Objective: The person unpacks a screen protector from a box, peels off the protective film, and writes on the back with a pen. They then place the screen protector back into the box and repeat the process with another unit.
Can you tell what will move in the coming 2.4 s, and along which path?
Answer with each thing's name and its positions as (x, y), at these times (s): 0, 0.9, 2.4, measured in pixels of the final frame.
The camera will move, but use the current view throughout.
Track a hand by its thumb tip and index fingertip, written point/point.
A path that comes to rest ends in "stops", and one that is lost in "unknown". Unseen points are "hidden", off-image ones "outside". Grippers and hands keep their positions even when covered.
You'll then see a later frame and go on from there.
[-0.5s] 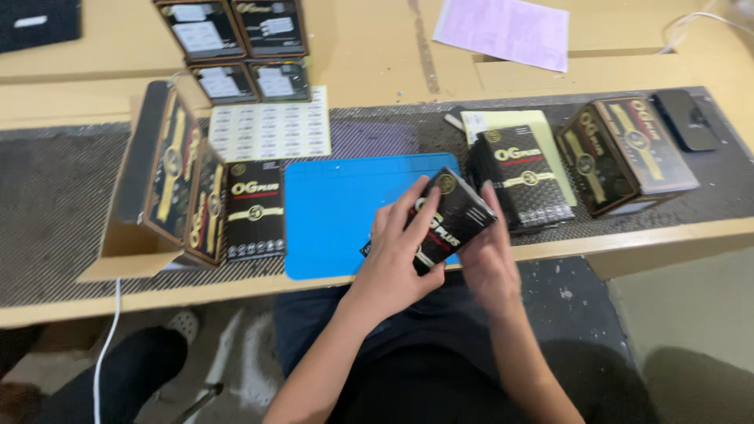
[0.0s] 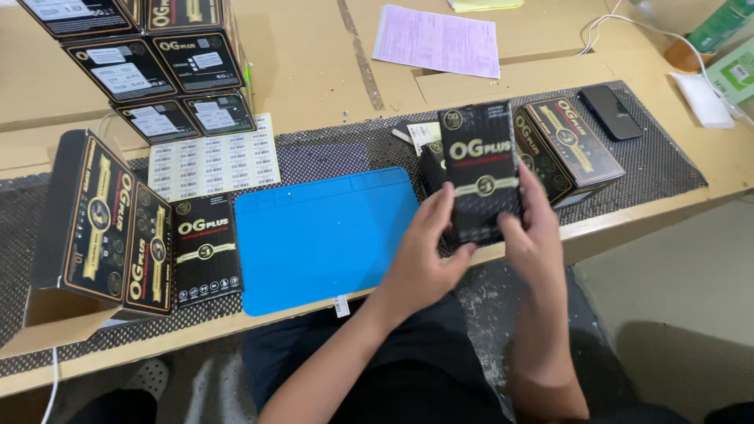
black OG Plus screen protector pack: (481, 172) (459, 189) (459, 189)
black OG Plus screen protector pack: (205, 247) (205, 247) (339, 248)
left hand: (473, 245)/(452, 182) (272, 258)/(238, 235) (314, 285)/(333, 239)
right hand: (504, 216)/(514, 156) (482, 218)/(476, 214) (396, 230)/(390, 243)

